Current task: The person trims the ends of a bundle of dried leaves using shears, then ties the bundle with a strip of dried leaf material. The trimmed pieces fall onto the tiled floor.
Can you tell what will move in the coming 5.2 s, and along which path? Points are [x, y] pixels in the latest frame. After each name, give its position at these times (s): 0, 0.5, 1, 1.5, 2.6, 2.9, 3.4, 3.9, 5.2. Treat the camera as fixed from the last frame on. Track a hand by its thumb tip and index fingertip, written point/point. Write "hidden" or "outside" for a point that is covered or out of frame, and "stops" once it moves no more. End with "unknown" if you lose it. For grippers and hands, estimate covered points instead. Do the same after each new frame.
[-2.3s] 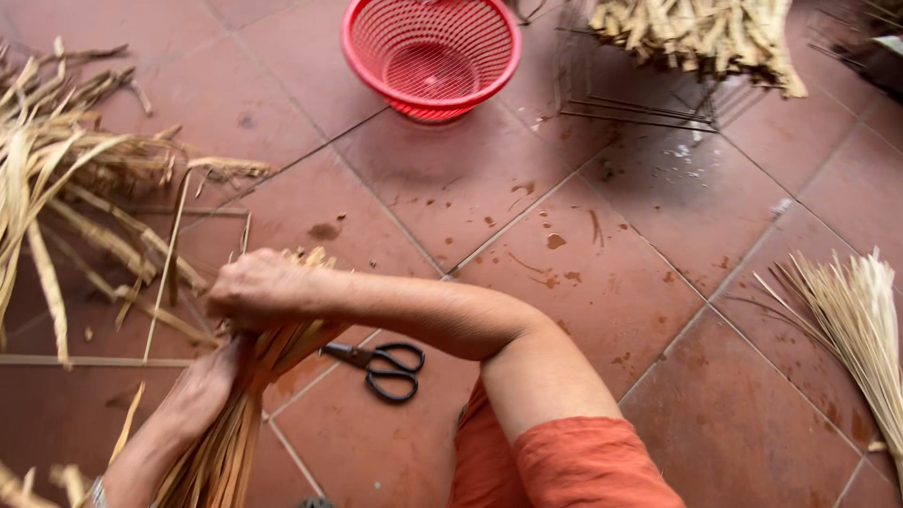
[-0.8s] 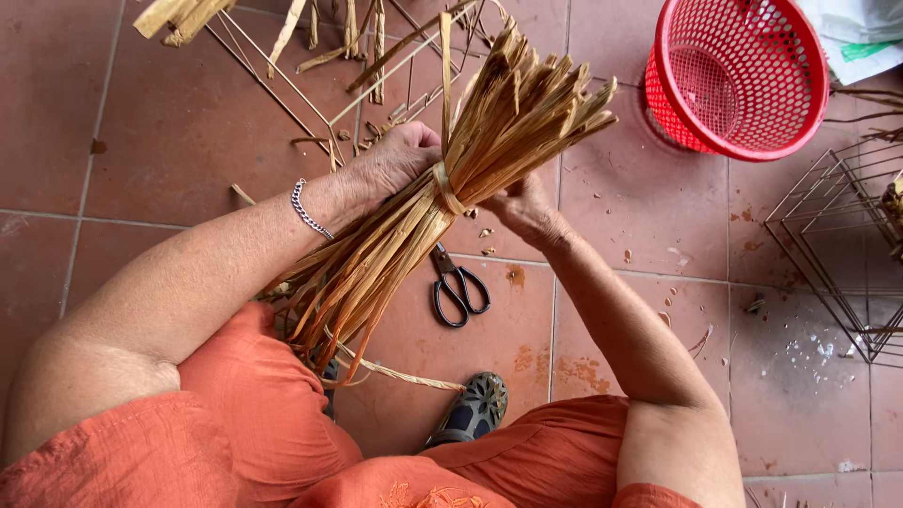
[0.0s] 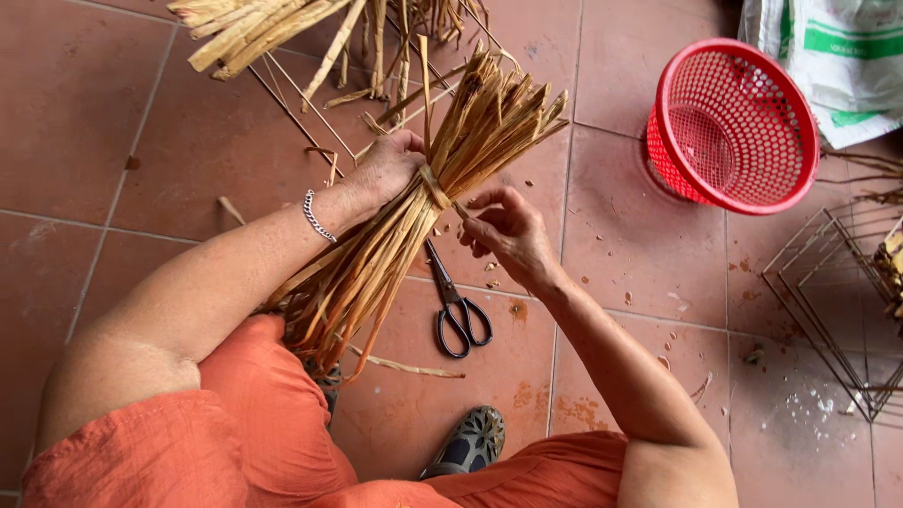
tied bundle of dried leaves: [409, 214] [390, 253] [378, 244] [386, 234] [369, 253] [369, 255] [364, 255] [378, 265] [447, 149]
dried leaf tying strip: [433, 188] [448, 202] [454, 184] [448, 172] [422, 178] [427, 197] [434, 222] [418, 221] hidden
left hand: [436, 161]/[434, 161] [446, 172]/[446, 167] [460, 165]/[476, 137] [455, 160]/[456, 118] [414, 176]/[418, 159] [420, 189]/[426, 178] [428, 215]/[424, 210] [401, 220]/[394, 224] [476, 99]/[451, 61]
right hand: [468, 223]/[469, 213] [450, 237]/[430, 223] [467, 199]/[464, 183] [453, 187]/[450, 176] [425, 185]/[426, 172] [429, 195]/[428, 195] [436, 204]/[432, 215] [424, 234]/[435, 231] [452, 208]/[497, 105]

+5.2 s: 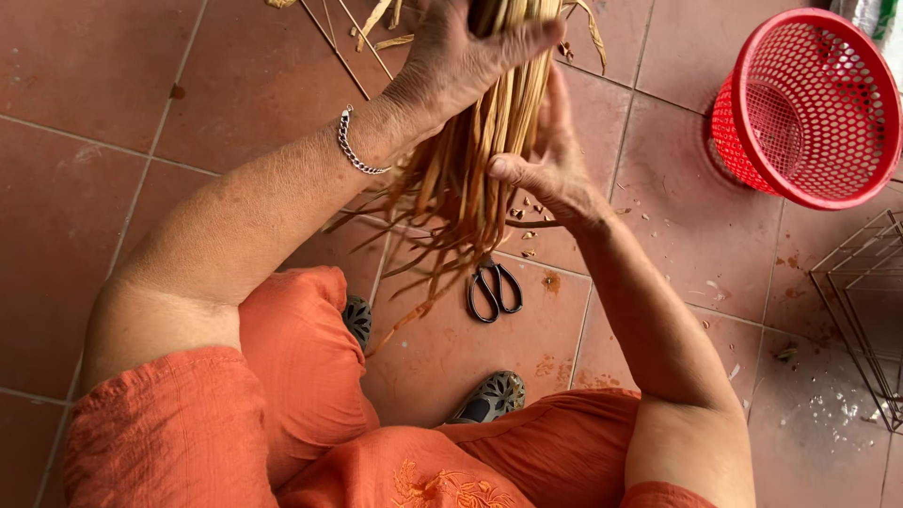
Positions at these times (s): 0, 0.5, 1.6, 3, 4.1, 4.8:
tied bundle of dried leaves: [501, 106] [574, 48] [586, 75] outside [604, 40] [544, 83]
dried leaf tying strip: hidden hidden [666, 27] hidden outside [656, 45]
long dried leaf tying strip: hidden hidden hidden outside [554, 179] [471, 157]
left hand: [542, 52]/[517, 7] [559, 167]/[549, 27] [465, 159]/[464, 118] [347, 28]/[339, 24] [504, 146]/[504, 112] [459, 129]/[461, 97]
right hand: [501, 170]/[559, 61] [564, 76]/[574, 42] [570, 88]/[560, 77] [456, 8]/outside [524, 116]/[519, 117] [480, 158]/[466, 137]

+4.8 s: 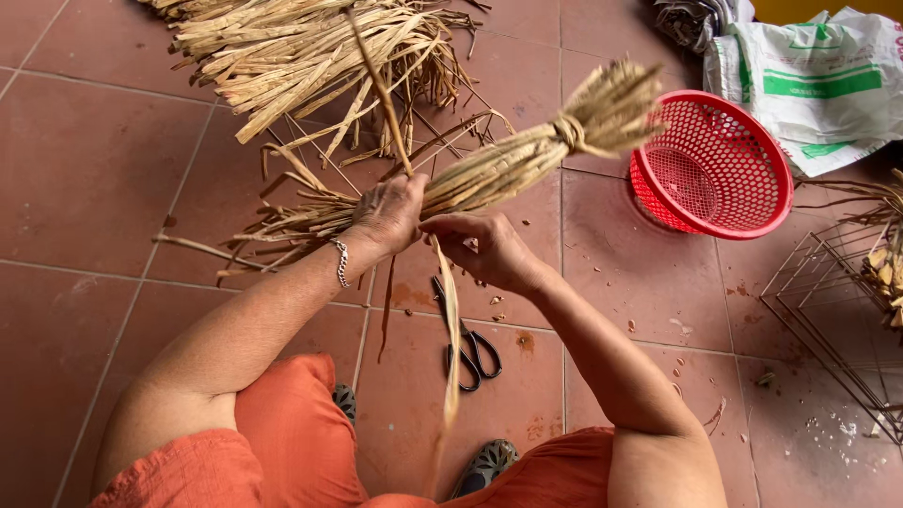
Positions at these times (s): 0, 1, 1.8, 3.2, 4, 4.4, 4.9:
tied bundle of dried leaves: [487, 172] [477, 157] [482, 149] [509, 145] [546, 118] [569, 123] [545, 113]
dried leaf tying strip: [569, 133] [544, 117] [563, 44] [557, 53] [592, 35] [612, 47] [568, 24]
long dried leaf tying strip: [435, 240] [406, 170] [435, 223] [432, 201] [452, 188] [479, 171] [470, 199]
left hand: [422, 219]/[420, 193] [421, 176]/[399, 154] [450, 245]/[452, 215] [458, 213]/[465, 200] [441, 169]/[437, 176] [447, 188]/[415, 119] [448, 205]/[462, 159]
right hand: [440, 240]/[425, 224] [435, 232]/[444, 227] [438, 236]/[450, 181] [459, 209]/[446, 191] [479, 208]/[474, 190] [511, 183]/[515, 178] [497, 200]/[491, 186]

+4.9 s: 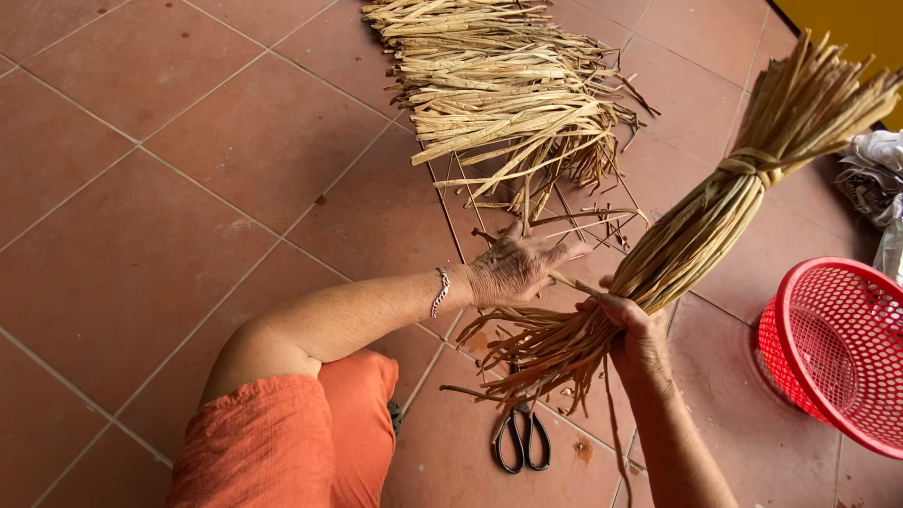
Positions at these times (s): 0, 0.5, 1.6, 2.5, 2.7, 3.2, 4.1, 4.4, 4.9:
tied bundle of dried leaves: [691, 237] [685, 226] [644, 233] [629, 231] [620, 227] [602, 222] [643, 219] [654, 218] [701, 227]
dried leaf tying strip: [752, 165] [739, 145] [684, 141] [675, 136] [662, 134] [641, 131] [693, 125] [711, 118] [745, 139]
long dried leaf tying strip: [576, 285] [570, 305] [570, 302] [551, 298] [544, 292] [530, 298] [562, 297] [563, 293] [591, 277]
left hand: [550, 282]/[585, 246] [552, 315]/[545, 308] [553, 293]/[574, 281] [533, 298]/[534, 297] [527, 267]/[535, 265] [517, 299]/[506, 300] [556, 304]/[557, 295] [558, 294]/[558, 290] [541, 251]/[568, 237]
right hand: [606, 299]/[604, 283] [601, 301]/[603, 291] [590, 311]/[584, 295] [560, 310]/[568, 299] [554, 315]/[562, 300] [541, 302]/[561, 282] [569, 299]/[576, 292] [569, 299]/[576, 289] [633, 294]/[628, 287]

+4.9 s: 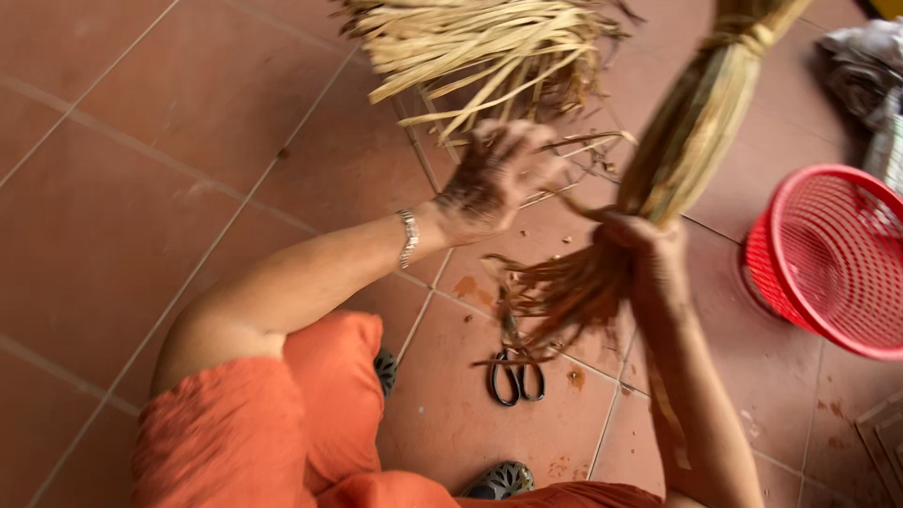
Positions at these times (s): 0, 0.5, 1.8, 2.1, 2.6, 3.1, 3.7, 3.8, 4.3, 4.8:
tied bundle of dried leaves: [689, 141] [729, 237] [694, 172] [654, 144] [604, 157] [610, 164] [649, 167] [666, 161] [681, 180] [827, 331]
long dried leaf tying strip: [576, 206] [748, 168] [601, 224] [530, 238] [506, 215] [497, 189] [557, 215] [594, 234] [640, 221] [744, 282]
left hand: [523, 184]/[550, 167] [502, 265]/[501, 265] [512, 215]/[526, 186] [457, 235]/[454, 230] [453, 205]/[452, 192] [439, 160]/[438, 170] [467, 217]/[493, 167] [479, 258]/[514, 172] [501, 265]/[526, 173] [456, 286]/[469, 262]
right hand: [619, 219]/[614, 213] [792, 182]/[783, 182] [568, 234]/[584, 195] [516, 213]/[550, 170] [479, 201]/[517, 160] [482, 175]/[504, 137] [505, 159]/[527, 135] [508, 153]/[534, 135] [540, 195]/[555, 178] [796, 332]/[797, 315]

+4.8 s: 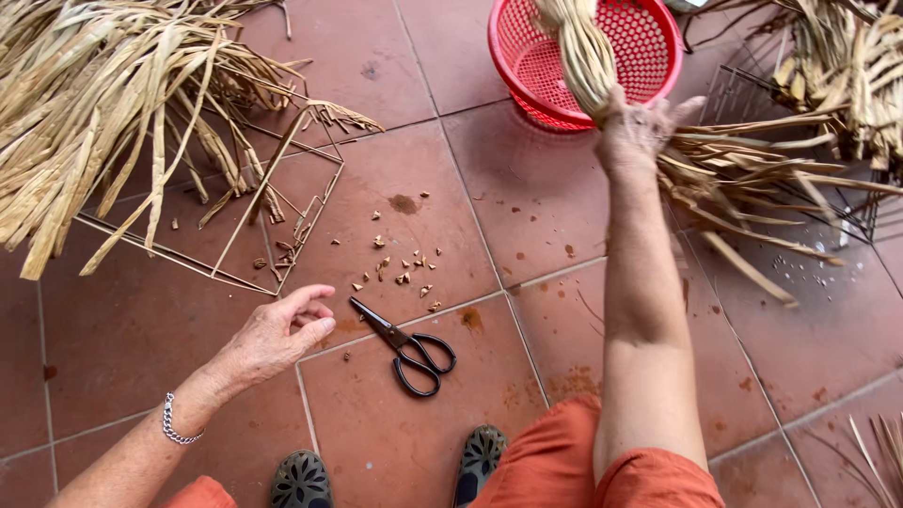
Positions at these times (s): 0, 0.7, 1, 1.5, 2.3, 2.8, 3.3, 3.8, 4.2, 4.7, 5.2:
tied bundle of dried leaves: [614, 106] [638, 96] [647, 93] stops
long dried leaf tying strip: [473, 150] [628, 113] [667, 104] [667, 104] [667, 104] [667, 104] [667, 104] [667, 104] [667, 104] [667, 104] hidden
loose bunch of dried leaves: [106, 120] [106, 120] [106, 120] [106, 120] outside outside outside outside outside outside [337, 202]
left hand: [328, 324]/[328, 292] [358, 334]/[357, 322] [344, 330]/[339, 318] [277, 199]/[284, 187] [289, 89]/[278, 87] unknown

